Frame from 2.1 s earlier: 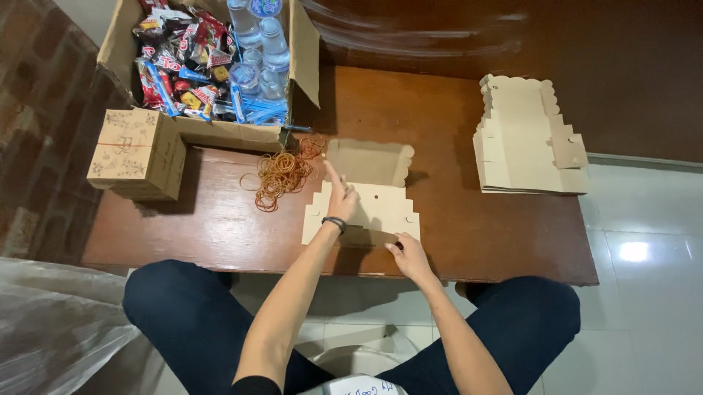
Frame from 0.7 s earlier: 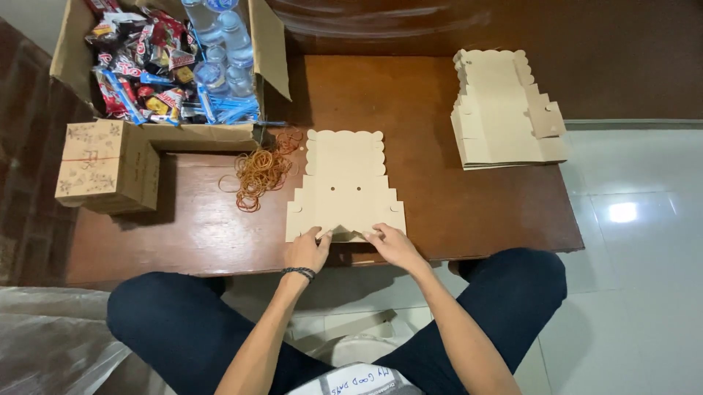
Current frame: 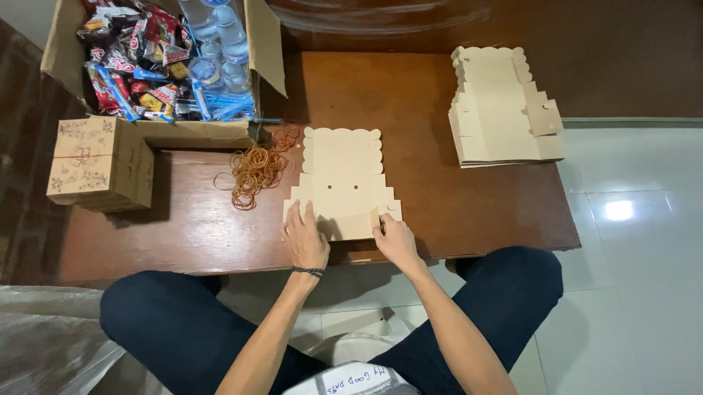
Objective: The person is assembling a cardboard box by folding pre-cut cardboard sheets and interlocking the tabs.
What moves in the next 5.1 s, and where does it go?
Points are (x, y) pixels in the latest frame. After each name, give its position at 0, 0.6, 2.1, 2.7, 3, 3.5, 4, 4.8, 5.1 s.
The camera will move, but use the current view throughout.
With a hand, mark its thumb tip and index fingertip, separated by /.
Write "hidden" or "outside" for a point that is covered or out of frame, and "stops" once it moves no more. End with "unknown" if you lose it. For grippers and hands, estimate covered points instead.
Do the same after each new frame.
left hand: (317, 234)/(310, 204) (383, 225)/(371, 230) (375, 226)/(374, 228) (377, 225)/(375, 226) (379, 226)/(377, 225) (377, 228)/(376, 226) (382, 229)/(374, 235) (379, 230)/(381, 236) (376, 229)/(381, 233)
right hand: (376, 227)/(378, 229) (383, 220)/(380, 232) (386, 226)/(384, 234) (388, 226)/(384, 235) (388, 225)/(383, 233) (383, 226)/(380, 233) (390, 225)/(384, 233) (386, 225)/(383, 231) (382, 226)/(381, 234)

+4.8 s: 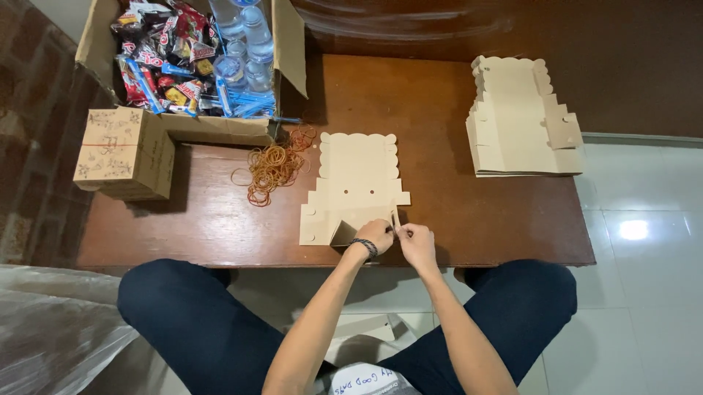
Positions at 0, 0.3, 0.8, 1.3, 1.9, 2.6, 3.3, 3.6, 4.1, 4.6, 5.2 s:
left hand: (391, 234)/(392, 239) (387, 232)/(392, 236) (385, 232)/(392, 236) (383, 232)/(393, 236) (357, 238)/(359, 221) (316, 238)/(302, 228) (329, 240)/(333, 240) (336, 242)/(339, 245) (340, 243)/(341, 246) stops
right hand: (398, 229)/(394, 234) (394, 229)/(392, 237) (396, 229)/(398, 230) (397, 229)/(400, 238) (395, 230)/(404, 241) (332, 256)/(327, 233) (344, 249)/(340, 241) (346, 248)/(343, 233) (343, 247)/(343, 240) stops

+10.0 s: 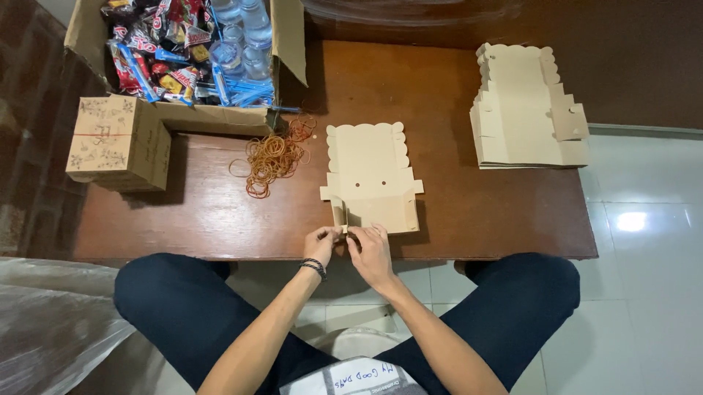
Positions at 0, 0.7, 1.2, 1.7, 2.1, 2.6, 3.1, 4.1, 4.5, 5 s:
scalloped die-cut cardboard box blank: (370, 184) (370, 185) (369, 186) (372, 186) (367, 193) (353, 202) (353, 200) (352, 201) (354, 200) (354, 209)
left hand: (339, 230)/(342, 230) (346, 226)/(345, 227) (346, 228)/(337, 222) (352, 229)/(346, 241) (336, 235)/(328, 240) (323, 234)/(305, 229) (309, 196)/(315, 197) (326, 185)/(310, 177) (325, 187)/(320, 174) (336, 194)/(325, 194)
right hand: (349, 237)/(347, 231) (346, 240)/(346, 230) (352, 243)/(348, 229) (361, 244)/(356, 232) (406, 217)/(423, 205) (382, 226)/(420, 213) (388, 233)/(402, 211) (385, 237)/(379, 208) (383, 235)/(386, 207) (382, 231)/(388, 206)

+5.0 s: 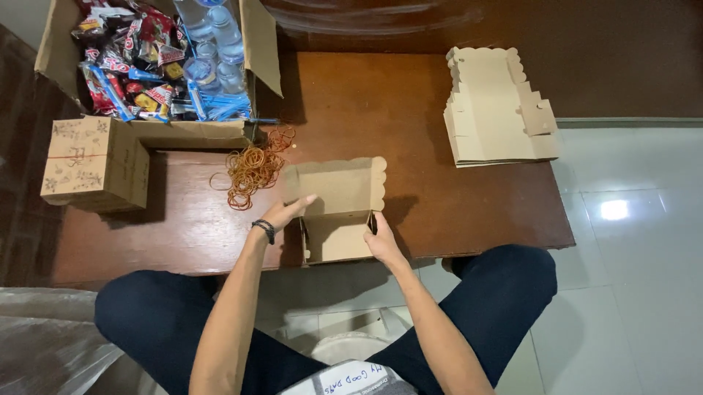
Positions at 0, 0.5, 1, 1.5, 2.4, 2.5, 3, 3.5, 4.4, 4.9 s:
left hand: (315, 200)/(306, 201) (316, 204)/(303, 204) (352, 209)/(334, 195) (364, 224)/(364, 224) (363, 200)/(364, 212) (365, 208)/(366, 217) (366, 220)/(370, 227) (369, 225)/(371, 223) (370, 230)/(371, 225) (365, 221)/(369, 222)
right hand: (364, 234)/(369, 209) (364, 235)/(373, 209) (362, 235)/(363, 210) (362, 236)/(368, 211) (374, 225)/(376, 217) (375, 221)/(373, 219) (377, 217)/(373, 223) stops

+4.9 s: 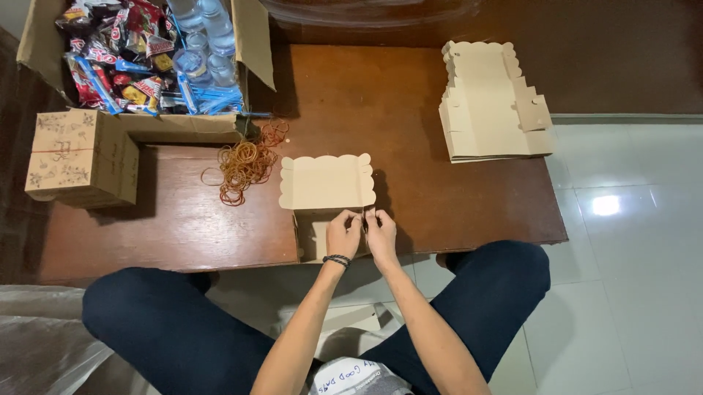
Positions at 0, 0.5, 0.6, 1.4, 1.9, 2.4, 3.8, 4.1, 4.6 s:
left hand: (359, 217)/(363, 218) (366, 219)/(362, 212) (368, 221)/(363, 213) (361, 218)/(363, 214) (363, 217)/(367, 216) (358, 222)/(362, 222) (306, 223)/(295, 222) (304, 223)/(299, 233) (297, 223)/(298, 224)
right hand: (370, 215)/(366, 224) (370, 217)/(364, 225) (370, 218)/(362, 226) (368, 217)/(361, 221) (372, 219)/(367, 225) (357, 218)/(364, 220) (372, 212)/(375, 214) (329, 205)/(329, 206) (307, 212)/(306, 219)

